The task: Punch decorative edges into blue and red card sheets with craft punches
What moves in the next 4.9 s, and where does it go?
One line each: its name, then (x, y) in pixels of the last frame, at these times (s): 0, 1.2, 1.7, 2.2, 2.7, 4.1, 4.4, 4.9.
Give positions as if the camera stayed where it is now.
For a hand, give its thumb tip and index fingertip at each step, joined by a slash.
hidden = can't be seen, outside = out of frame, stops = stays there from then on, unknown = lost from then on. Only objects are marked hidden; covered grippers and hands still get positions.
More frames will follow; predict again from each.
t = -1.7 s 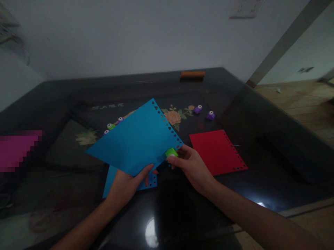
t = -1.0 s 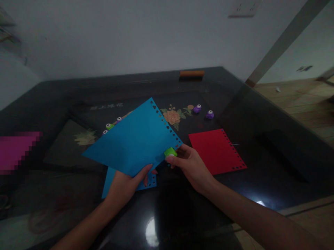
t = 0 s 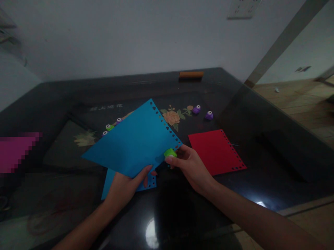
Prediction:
blue card sheet with punched edge: (136, 139) (135, 140) (136, 140) (134, 140) (134, 139) (121, 134) stops
green craft punch: (170, 154) (170, 154) (171, 154) (171, 154) (171, 154) (178, 146) (177, 150) (174, 159)
left hand: (151, 165)/(144, 184) (151, 166)/(144, 185) (151, 166)/(146, 183) (151, 169)/(149, 181) (151, 166)/(150, 180) (141, 159)/(139, 174) (141, 159)/(140, 176) (142, 159)/(140, 177)
right hand: (164, 160)/(167, 151) (165, 159)/(167, 151) (165, 158)/(167, 148) (166, 158)/(166, 148) (166, 158)/(167, 147) (182, 137)/(174, 147) (178, 146)/(173, 151) (175, 166)/(168, 155)

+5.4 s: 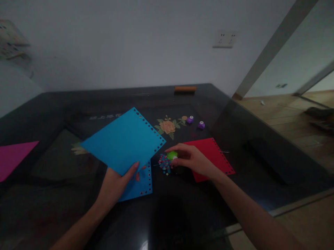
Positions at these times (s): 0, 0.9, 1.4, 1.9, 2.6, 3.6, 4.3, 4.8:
blue card sheet with punched edge: (126, 142) (133, 145) (139, 146) (140, 149) (158, 158) (179, 156) (205, 154) (210, 152)
green craft punch: (172, 156) (196, 121) (194, 125) stops
left hand: (140, 162)/(136, 178) (141, 164)/(137, 180) (145, 167)/(140, 184) (148, 168)/(142, 185) (156, 180)/(150, 194) (165, 162)/(154, 174) (193, 160)/(193, 157) (187, 154)/(186, 145)
right hand: (171, 164)/(166, 153) (193, 124)/(194, 121) (193, 127)/(193, 124) (198, 130)/(198, 121) (181, 158)/(180, 156) (196, 153)/(196, 151) (216, 146)/(216, 144) (222, 146)/(222, 143)

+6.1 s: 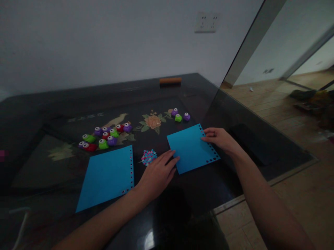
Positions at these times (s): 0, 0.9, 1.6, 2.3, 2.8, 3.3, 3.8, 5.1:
left hand: (173, 169)/(179, 159) (173, 169)/(179, 160) (172, 169)/(178, 158) (173, 168)/(180, 157) (131, 156)/(138, 150) (99, 155)/(105, 151) (106, 161)/(109, 151) (111, 168)/(109, 150)
right hand: (201, 139)/(201, 135) (200, 139)/(200, 134) (203, 135)/(202, 133) (203, 134)/(202, 133) (203, 135)/(202, 132) (200, 130)/(199, 128) (131, 150)/(129, 144) (125, 152)/(131, 152)

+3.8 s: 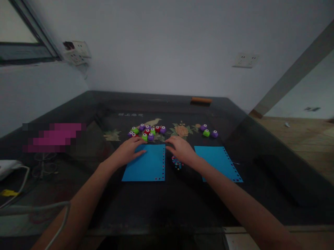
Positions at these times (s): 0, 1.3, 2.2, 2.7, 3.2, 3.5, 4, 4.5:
blue card sheet with punched edge: (146, 162) (146, 162) (154, 146) (169, 140) (171, 141) (172, 143) (174, 144) (175, 145)
left hand: (145, 151)/(147, 144) (147, 157)/(148, 143) (144, 137)/(143, 134) (160, 148)/(157, 159) (162, 152)/(161, 165) (164, 154)/(162, 166) (166, 157)/(162, 167) (166, 158)/(164, 167)
right hand: (167, 148)/(165, 143) (160, 148)/(164, 150) (169, 135)/(174, 139) (184, 129)/(189, 135) (190, 150)/(190, 154) (190, 150)/(190, 152) (186, 154)/(187, 155) (185, 156)/(186, 156)

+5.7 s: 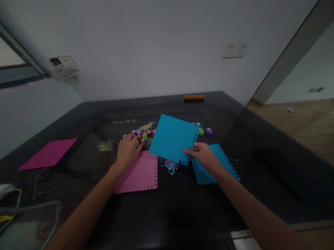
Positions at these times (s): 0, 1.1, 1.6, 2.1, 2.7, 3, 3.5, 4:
blue card sheet with punched edge: (174, 139) (176, 136) (178, 135) (178, 135) (177, 133) (179, 130) stops
purple craft punch: (143, 142) (143, 142) (143, 142) (143, 142) (145, 141) (163, 153) (171, 161) (171, 162)
left hand: (142, 143)/(140, 139) (138, 144)/(137, 140) (137, 146)/(137, 140) (144, 144)/(141, 141) (148, 144)/(146, 140) (167, 158)/(167, 149) (173, 160)/(173, 156) (174, 163)/(175, 159)
right hand: (182, 151)/(182, 149) (184, 149)/(185, 148) (185, 148)/(185, 147) (184, 148)/(185, 146) (185, 147)/(188, 148) (186, 145)/(189, 147) (185, 145)/(188, 151) (183, 147)/(188, 154)

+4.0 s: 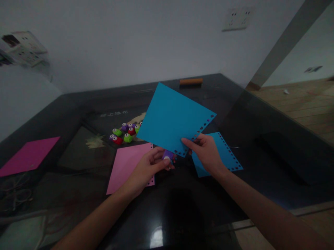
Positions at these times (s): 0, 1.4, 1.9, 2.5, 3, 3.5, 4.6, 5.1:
blue card sheet with punched edge: (175, 120) (170, 129) stops
right hand: (181, 139)/(187, 147) (174, 147)/(183, 155) (174, 148)/(186, 156) (174, 149)/(189, 157) (174, 150)/(190, 157) (173, 149)/(179, 154) (173, 150)/(183, 157) (174, 149)/(181, 154)

